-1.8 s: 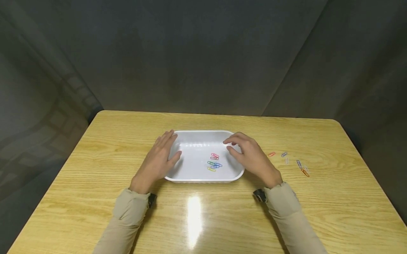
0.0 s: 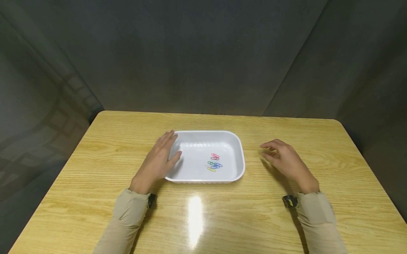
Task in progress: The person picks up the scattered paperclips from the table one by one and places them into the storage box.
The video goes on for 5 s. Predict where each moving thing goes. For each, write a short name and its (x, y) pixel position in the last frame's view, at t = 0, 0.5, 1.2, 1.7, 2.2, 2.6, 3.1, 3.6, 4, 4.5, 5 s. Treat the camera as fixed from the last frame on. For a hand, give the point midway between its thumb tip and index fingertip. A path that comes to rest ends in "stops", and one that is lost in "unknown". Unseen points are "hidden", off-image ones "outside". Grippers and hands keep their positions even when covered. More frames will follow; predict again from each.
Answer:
pink paperclip: hidden hidden hidden (268, 161) (268, 162) (268, 161) (266, 158) (262, 153) (260, 152) (254, 148) (237, 147)
right hand: (265, 153) (269, 154) (272, 159) (273, 161) (272, 164) (271, 163) (269, 160) (266, 156) (263, 153) (256, 150) (240, 149)

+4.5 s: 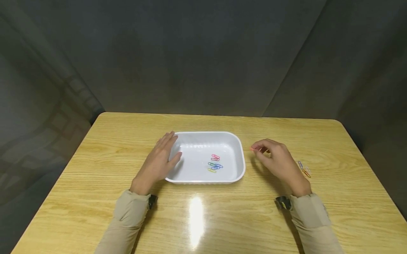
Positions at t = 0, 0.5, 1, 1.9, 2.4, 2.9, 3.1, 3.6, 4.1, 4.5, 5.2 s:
pink paperclip: (254, 149) (237, 148) (224, 150) (207, 156) (206, 159) stops
right hand: (256, 151) (240, 150) (228, 152) (212, 158) (210, 161) (211, 160) (210, 160) (213, 156) (222, 154) (233, 154) (261, 155)

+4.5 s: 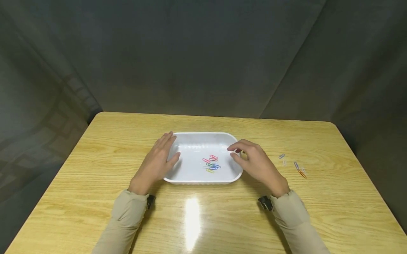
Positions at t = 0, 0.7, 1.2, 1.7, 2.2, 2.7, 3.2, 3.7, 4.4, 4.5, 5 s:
white paperclip: (284, 163) hidden hidden hidden hidden hidden (282, 163) (281, 165) (277, 165) (274, 162) (265, 157)
right hand: (232, 154) (258, 156) (270, 159) (278, 161) (286, 163) (288, 164) (287, 164) (286, 166) (281, 167) (279, 166) (270, 160)

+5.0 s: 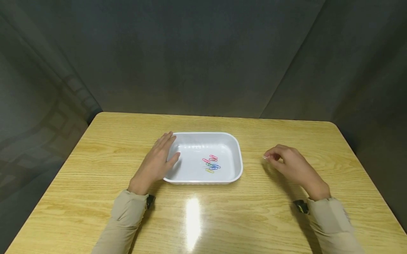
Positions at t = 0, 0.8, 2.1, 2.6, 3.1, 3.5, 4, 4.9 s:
white paperclip: (265, 157) (242, 154) (215, 164) (214, 165) hidden hidden hidden hidden
right hand: (269, 160) (245, 155) (220, 167) (219, 168) (221, 163) (239, 159) (256, 160) (286, 167)

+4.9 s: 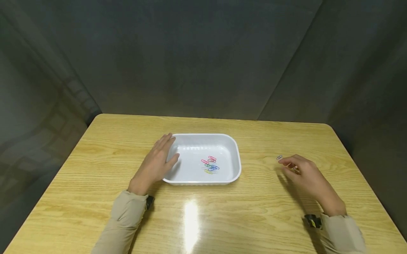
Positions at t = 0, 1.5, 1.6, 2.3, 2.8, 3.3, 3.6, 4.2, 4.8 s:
red paperclip: hidden (300, 176) (300, 176) (298, 177) (298, 178) (296, 178) (295, 178) (293, 176) (286, 168)
right hand: (284, 167) (304, 181) (304, 181) (302, 181) (302, 181) (302, 182) (300, 182) (298, 182) (290, 171)

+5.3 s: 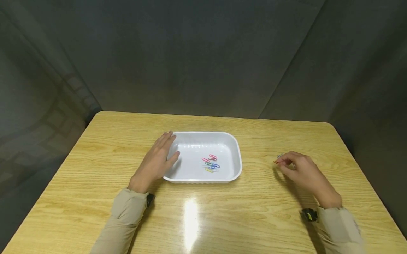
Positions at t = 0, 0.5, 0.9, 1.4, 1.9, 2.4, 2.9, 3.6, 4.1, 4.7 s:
red paperclip: (277, 163) (267, 160) (259, 156) (245, 151) (231, 152) (221, 155) (216, 158) (213, 161) stops
right hand: (281, 166) (271, 163) (262, 158) (248, 154) (235, 155) (225, 157) (221, 159) (217, 163) (216, 162) (217, 157)

